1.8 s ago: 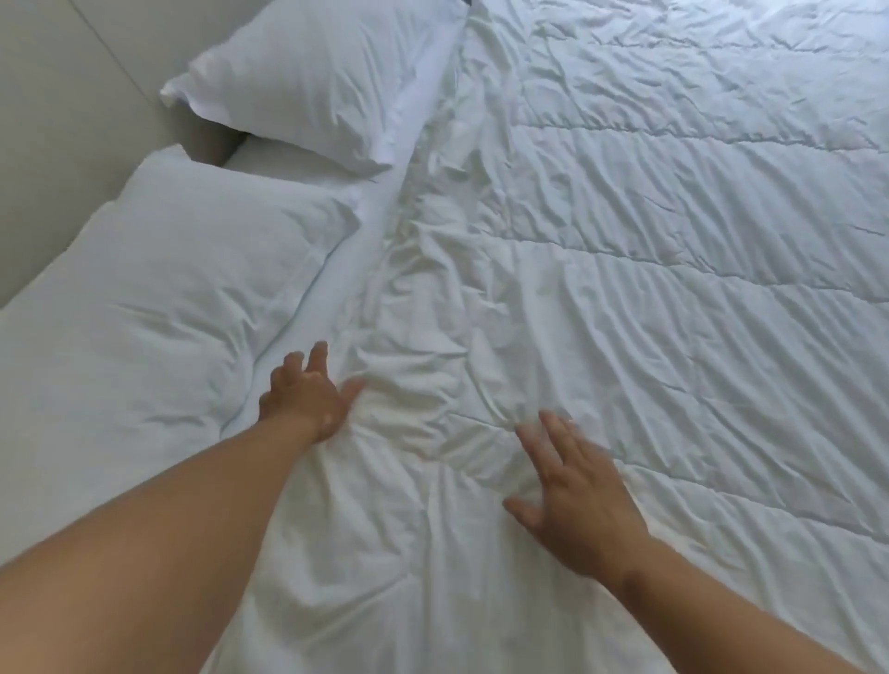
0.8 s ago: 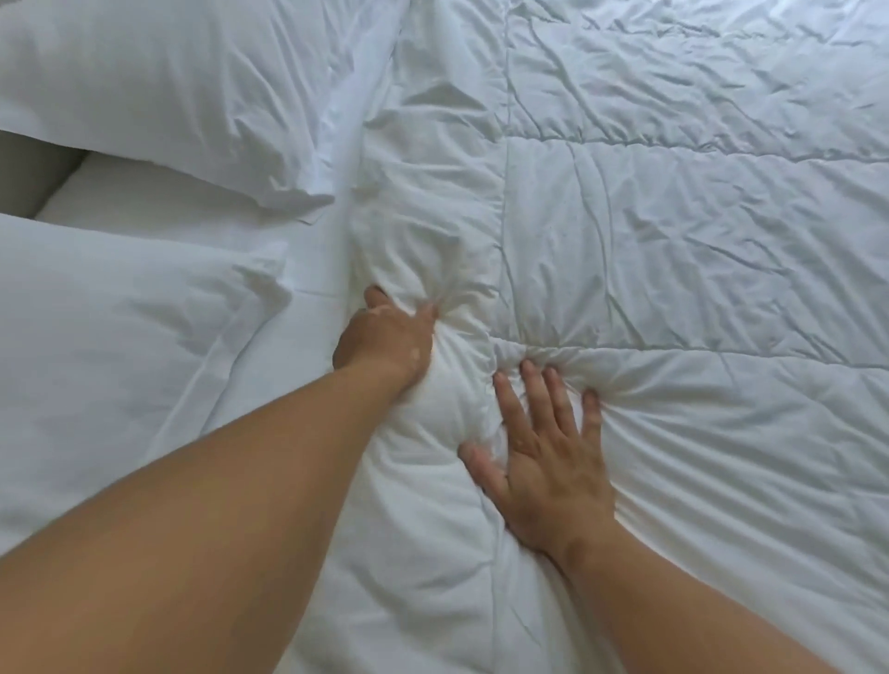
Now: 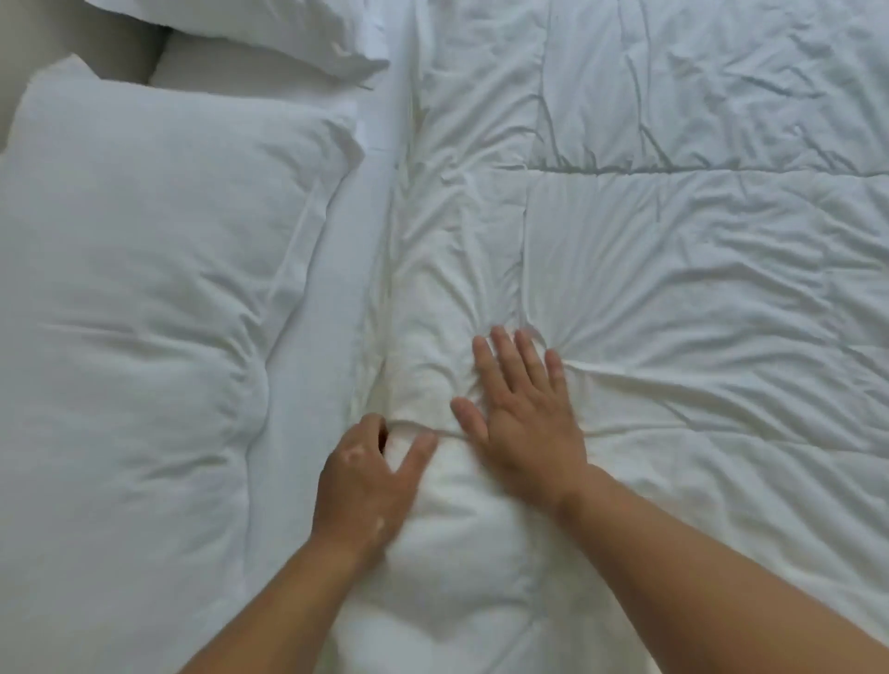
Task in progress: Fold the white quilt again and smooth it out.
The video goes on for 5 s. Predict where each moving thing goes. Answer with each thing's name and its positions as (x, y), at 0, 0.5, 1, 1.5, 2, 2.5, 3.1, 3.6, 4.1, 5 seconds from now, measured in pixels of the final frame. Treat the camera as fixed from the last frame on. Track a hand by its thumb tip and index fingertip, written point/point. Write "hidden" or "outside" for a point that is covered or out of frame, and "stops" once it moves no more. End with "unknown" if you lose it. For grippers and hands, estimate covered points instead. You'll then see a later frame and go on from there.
white quilt: (625, 236) (679, 470) outside outside outside hidden hidden outside outside (586, 425)
left hand: (434, 431)/(396, 450) (348, 572)/(330, 592) outside outside outside outside outside outside outside (433, 405)/(389, 381)
right hand: (459, 399)/(481, 338) outside/(442, 615) outside outside outside unknown

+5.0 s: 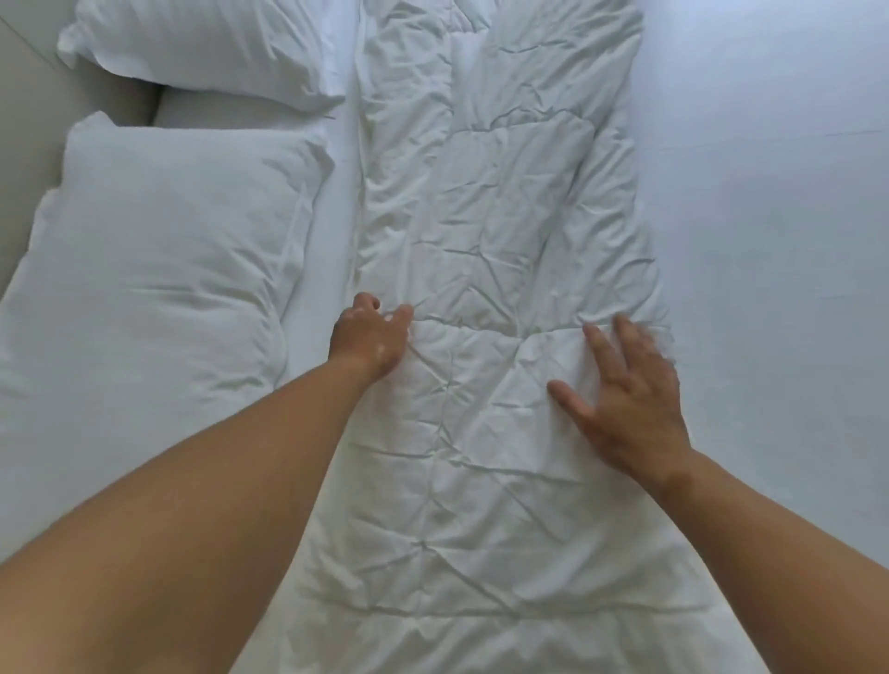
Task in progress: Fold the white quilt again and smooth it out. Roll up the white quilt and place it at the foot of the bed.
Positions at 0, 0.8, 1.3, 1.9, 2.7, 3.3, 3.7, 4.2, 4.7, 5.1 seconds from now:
white quilt: (500, 292) (499, 231) (481, 180) (488, 222) (495, 349) outside stops
left hand: (407, 301)/(376, 302) (386, 229)/(355, 249) (382, 91)/(352, 121) (404, 182)/(374, 161) (459, 561)/(463, 492) outside outside outside outside unknown
right hand: (557, 381)/(593, 323) (545, 326)/(573, 293) (528, 182)/(559, 134) (540, 209)/(569, 174) (508, 591)/(513, 500) outside outside unknown

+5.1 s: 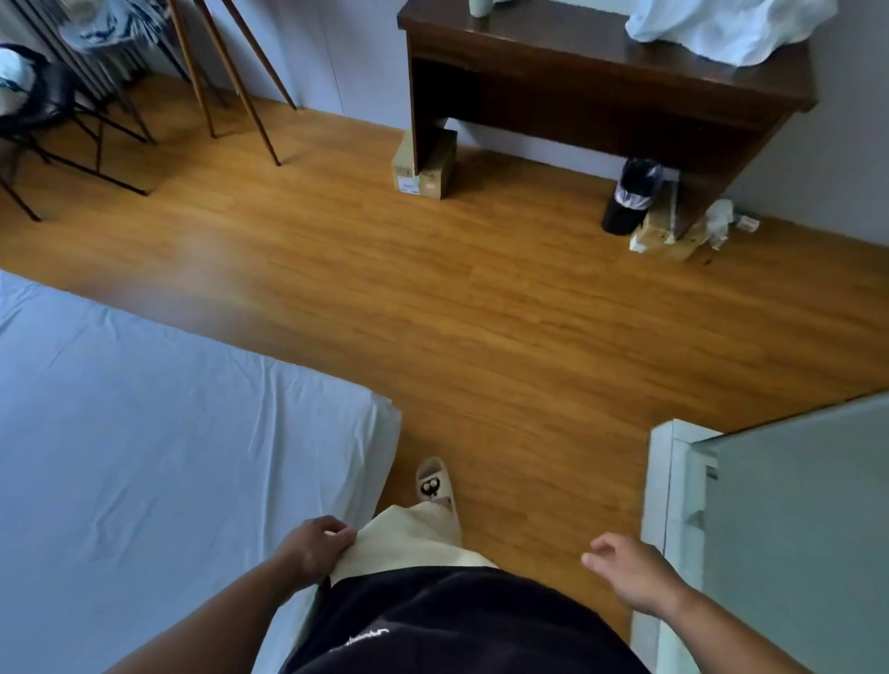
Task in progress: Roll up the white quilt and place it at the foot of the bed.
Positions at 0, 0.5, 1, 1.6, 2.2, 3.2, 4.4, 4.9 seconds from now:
left hand: (353, 528)/(352, 539) (365, 308)/(362, 321) (321, 218)/(324, 230) (152, 181)/(159, 193) outside/(4, 149) outside outside outside
right hand: (582, 556)/(593, 549) (534, 288)/(541, 297) (435, 153)/(444, 160) (240, 104)/(251, 111) (74, 64)/(90, 71) outside outside outside

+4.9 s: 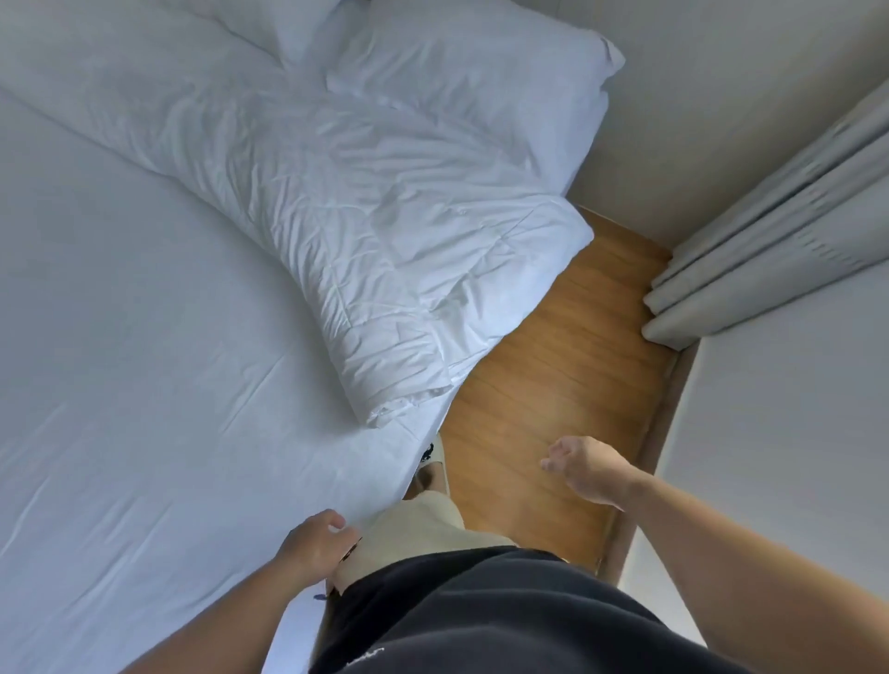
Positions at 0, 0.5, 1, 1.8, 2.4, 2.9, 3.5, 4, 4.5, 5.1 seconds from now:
white quilt: (320, 195) (320, 195) (394, 206) (483, 183) (413, 159) (367, 185) (325, 176) (271, 170) (283, 179) (347, 177)
left hand: (355, 529)/(347, 529) (387, 301)/(388, 280) (394, 292)/(411, 275) (526, 126)/(527, 114) (477, 169)/(456, 161) (358, 131)/(337, 118) (352, 142)/(327, 136) (260, 138)/(230, 135) (266, 144)/(236, 144) (377, 194)/(353, 191)
right hand: (546, 466)/(551, 465) (424, 344)/(449, 346) (433, 329)/(443, 327) (612, 163)/(617, 167) (546, 172)/(543, 153) (407, 110)/(414, 101) (378, 109)/(395, 112) (290, 121)/(273, 106) (288, 124)/(272, 110) (389, 162)/(372, 153)

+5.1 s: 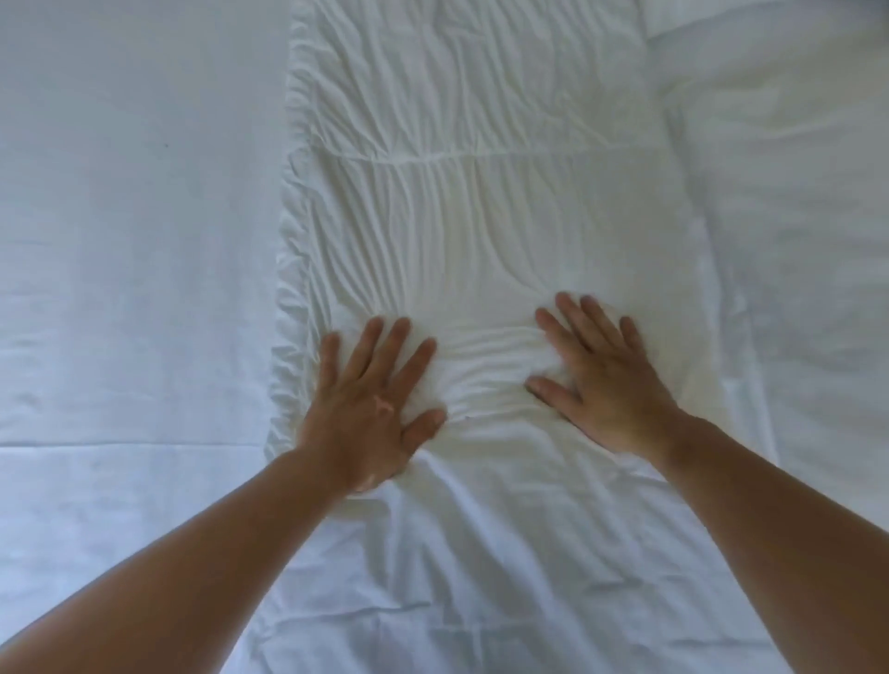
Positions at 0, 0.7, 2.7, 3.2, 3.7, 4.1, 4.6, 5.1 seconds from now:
white quilt: (493, 278) (504, 451) hidden hidden hidden hidden hidden (422, 65)
left hand: (439, 409)/(426, 344) (372, 650)/(270, 549) unknown
right hand: (532, 380)/(543, 313) (656, 632)/(715, 541) unknown

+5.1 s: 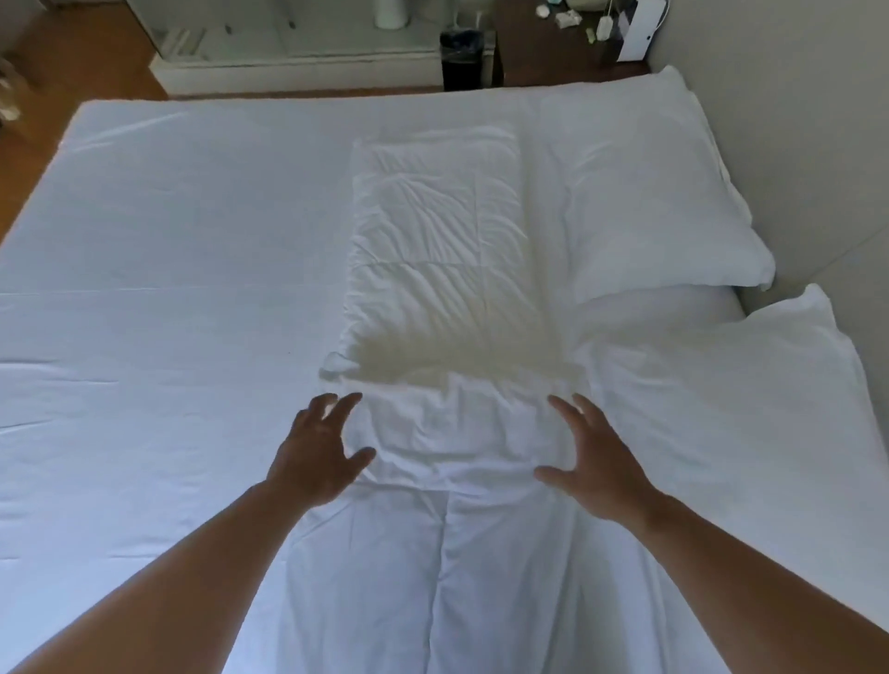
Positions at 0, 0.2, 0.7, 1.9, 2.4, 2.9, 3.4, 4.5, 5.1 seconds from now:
white quilt: (451, 403) (438, 372) (438, 369) (447, 493) (448, 529) (463, 543) outside hidden hidden
left hand: (373, 449)/(354, 393) (409, 426)/(397, 370) (407, 386)/(391, 382) (397, 594)/(392, 540) outside/(293, 657) outside outside unknown
right hand: (531, 471)/(551, 397) (495, 422)/(515, 367) (481, 377)/(495, 376) (501, 608)/(515, 545) outside outside outside unknown

